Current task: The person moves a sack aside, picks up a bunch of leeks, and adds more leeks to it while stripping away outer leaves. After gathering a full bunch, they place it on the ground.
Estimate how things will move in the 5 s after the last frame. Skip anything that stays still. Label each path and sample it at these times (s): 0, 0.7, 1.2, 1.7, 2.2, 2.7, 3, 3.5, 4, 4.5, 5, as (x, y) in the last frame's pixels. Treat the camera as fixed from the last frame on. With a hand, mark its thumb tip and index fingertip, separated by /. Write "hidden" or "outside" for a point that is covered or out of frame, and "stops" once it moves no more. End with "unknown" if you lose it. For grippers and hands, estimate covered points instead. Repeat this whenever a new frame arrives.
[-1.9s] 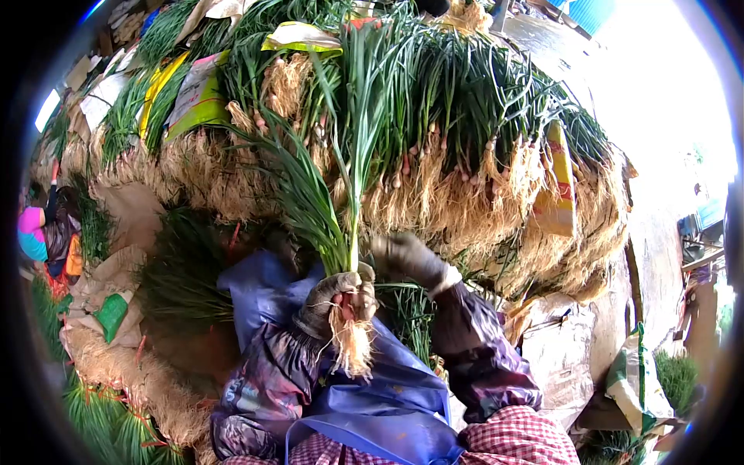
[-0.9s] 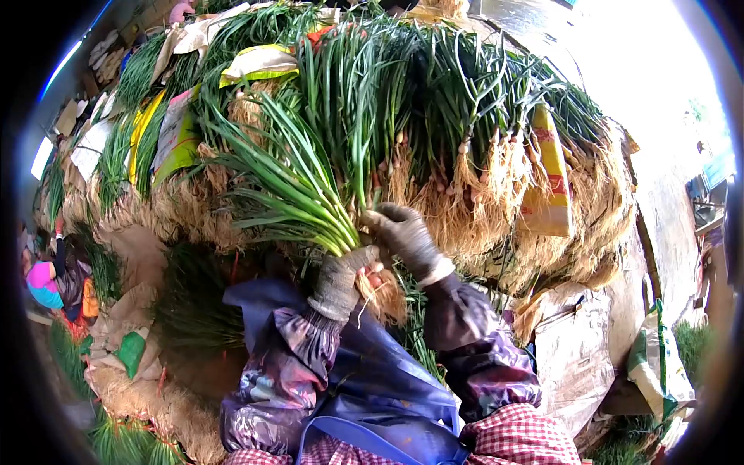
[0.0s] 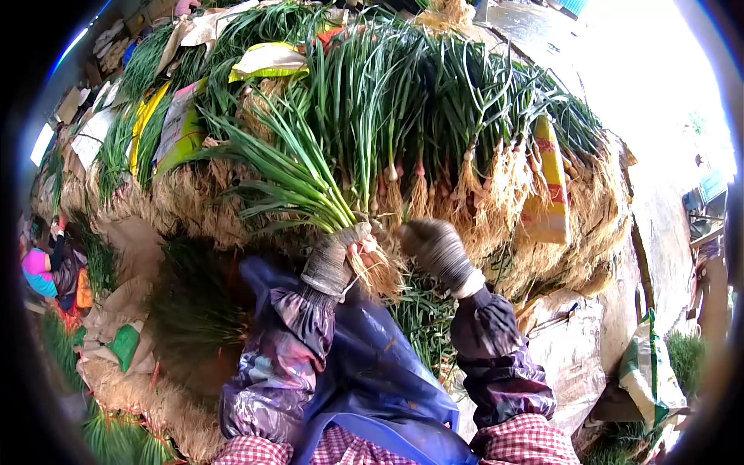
bunch of leeks: (323, 203) (313, 237) (295, 222) (313, 228) (304, 231) (291, 220) (304, 221) (312, 235) (292, 235) (309, 221) (334, 234)
left hand: (363, 226)/(365, 221) (350, 265)/(352, 252) (327, 235)/(335, 215) (356, 257)/(356, 240) (336, 256)/(338, 237) (311, 240)/(325, 213) (338, 244)/(342, 241) (341, 263)/(357, 258) (301, 271)/(323, 243) (339, 244)/(346, 241) (365, 265)/(365, 265)
right hand: (396, 233)/(398, 219) (366, 232)/(375, 237) (391, 176)/(401, 180) (363, 212)/(382, 209) (385, 251)/(401, 225) (408, 197)/(417, 190) (372, 247)/(378, 245) (397, 255)/(399, 254) (400, 260)/(398, 254) (379, 233)/(378, 233) (385, 233)/(381, 234)

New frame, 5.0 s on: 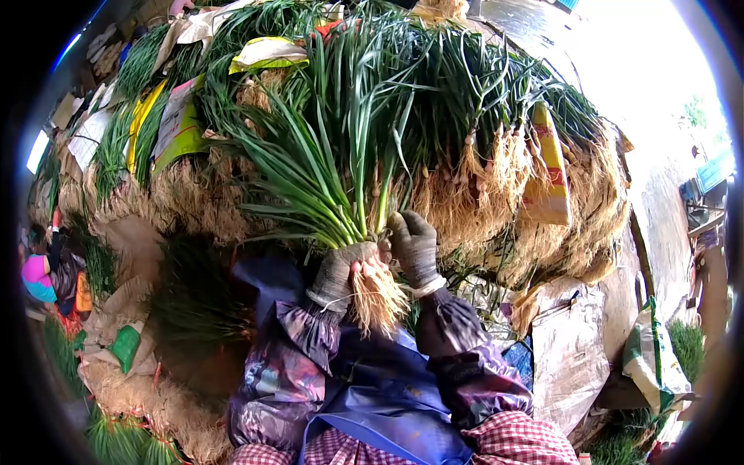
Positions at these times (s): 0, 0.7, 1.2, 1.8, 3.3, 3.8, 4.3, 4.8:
bunch of leeks: (339, 216) (292, 216) (293, 203) (305, 225) (280, 208) (283, 212) (300, 220) (296, 219)
left hand: (371, 246)/(372, 247) (300, 251)/(322, 237) (318, 235)/(334, 216) (351, 251)/(358, 257) (300, 256)/(321, 234) (313, 233)/(324, 217) (332, 242)/(340, 238) (327, 238)/(334, 229)
right hand: (390, 216)/(386, 217) (411, 254)/(407, 259) (386, 156)/(390, 159) (349, 207)/(358, 208) (420, 303)/(424, 290) (381, 166)/(394, 168) (356, 221)/(351, 223) (365, 195)/(366, 198)

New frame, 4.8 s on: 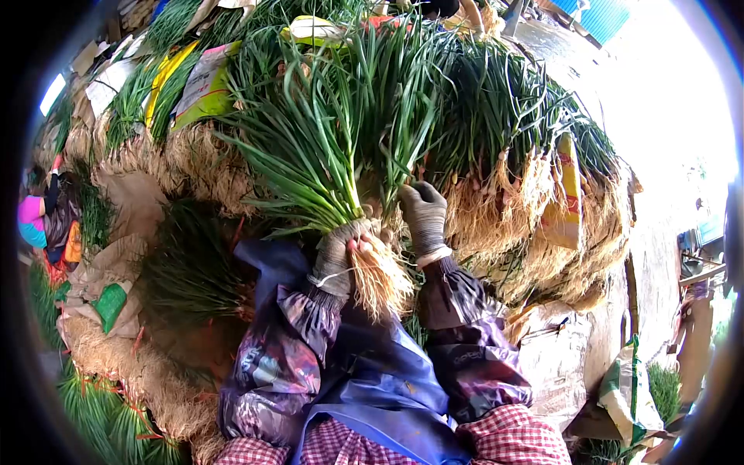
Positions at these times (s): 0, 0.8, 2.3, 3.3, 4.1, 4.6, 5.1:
left hand: (363, 224)/(368, 217) (337, 224)/(350, 206) (351, 232)/(359, 245) (345, 236)/(358, 246) (351, 216)/(359, 212) (351, 217)/(376, 226) (346, 226)/(358, 236)
right hand: (402, 189)/(402, 192) (384, 196)/(381, 198) (346, 175)/(343, 162) (372, 201)/(373, 204) (401, 178)/(410, 185) (390, 189)/(375, 204) (415, 205)/(411, 206)

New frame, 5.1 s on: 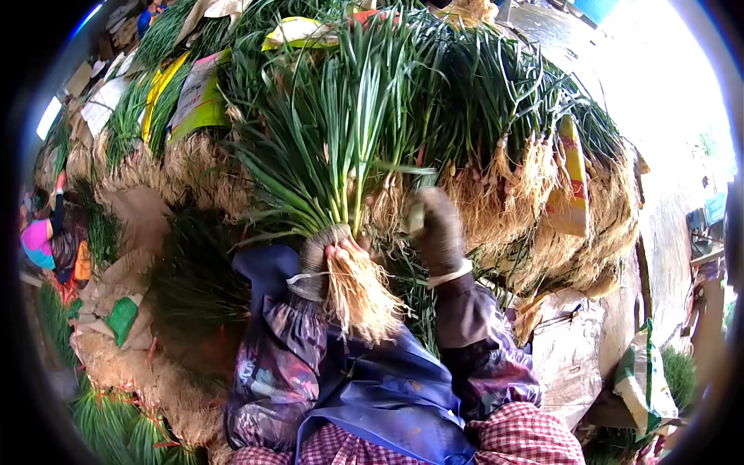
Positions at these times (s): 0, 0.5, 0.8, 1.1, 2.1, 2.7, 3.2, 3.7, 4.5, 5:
bunch of leeks: (330, 203) (324, 196) (333, 203) (326, 207) (334, 203) (335, 209) (319, 211) (302, 208) (288, 211) (307, 217)
left hand: (341, 228)/(354, 237) (333, 219)/(355, 216) (347, 228)/(360, 234) (332, 229)/(353, 232) (332, 225)/(351, 232) (344, 233)/(367, 239) (321, 234)/(344, 241) (296, 229)/(321, 230) (295, 233)/(319, 234) (321, 239)/(339, 246)
right hand: (409, 201)/(405, 203) (386, 161)/(400, 165) (371, 207)/(370, 205) (405, 189)/(399, 195) (381, 196)/(376, 190) (403, 191)/(410, 180) (416, 232)/(410, 228) (379, 268)/(380, 258) (354, 215)/(365, 214) (376, 258)/(369, 239)

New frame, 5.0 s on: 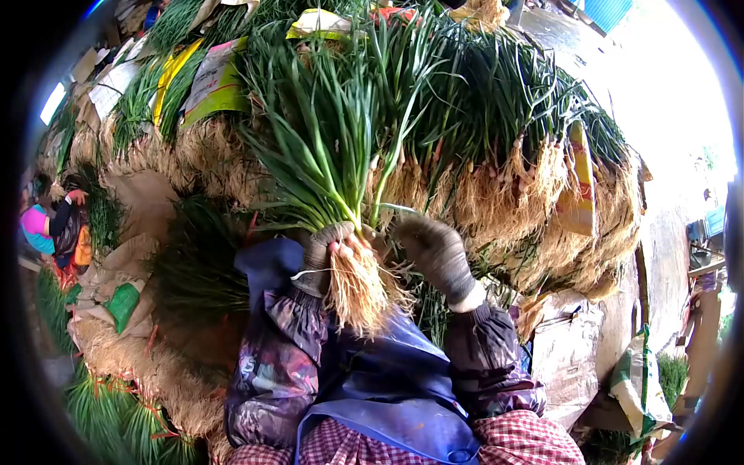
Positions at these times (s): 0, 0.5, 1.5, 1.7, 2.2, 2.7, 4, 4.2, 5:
bunch of leeks: (332, 203) (320, 195) (345, 186) (338, 191) (343, 186) (340, 205) (326, 190) (328, 193) (319, 194)
left hand: (346, 226)/(363, 233) (326, 213)/(346, 215) (349, 211)/(369, 217) (335, 213)/(357, 211) (324, 206)/(349, 184) (334, 226)/(361, 231) (328, 215)/(344, 213) (325, 217)/(338, 219) (321, 216)/(331, 224)
right hand: (399, 246)/(393, 227) (399, 187)/(409, 186) (372, 174)/(373, 178) (403, 200)/(403, 207) (369, 210)/(352, 198) (423, 277)/(427, 273) (409, 176)/(421, 179) (400, 203)/(397, 206) (384, 162)/(399, 165)

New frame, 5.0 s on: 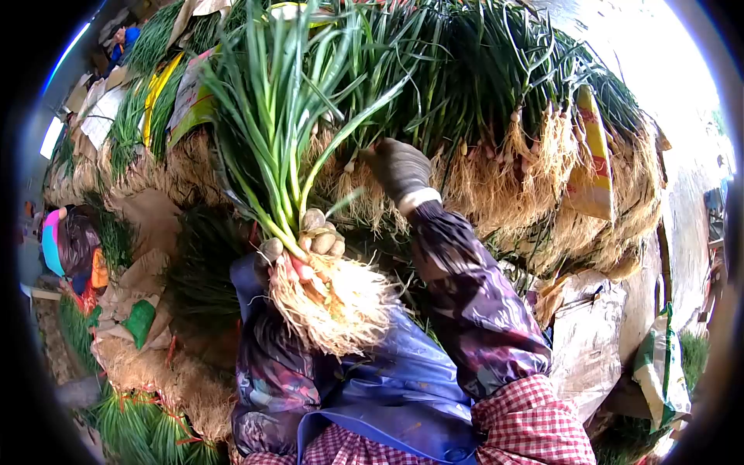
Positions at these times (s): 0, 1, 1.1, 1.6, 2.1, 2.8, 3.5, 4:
bunch of leeks: (288, 203) (308, 210) (302, 215) (292, 227) (282, 252) (234, 291) (244, 266) (225, 208)
left hand: (293, 227)/(305, 234) (299, 238)/(325, 243) (291, 241)/(316, 246) (298, 251)/(318, 257) (271, 292)/(291, 300) (226, 339)/(244, 337) (259, 278)/(284, 283) (276, 324)/(296, 308)
right hand: (364, 155)/(382, 156) (365, 186)/(360, 190) (394, 168)/(391, 171) (358, 217)/(360, 221) (394, 135)/(403, 143) (424, 194)/(425, 172) (260, 244)/(287, 195) (363, 265)/(371, 231)

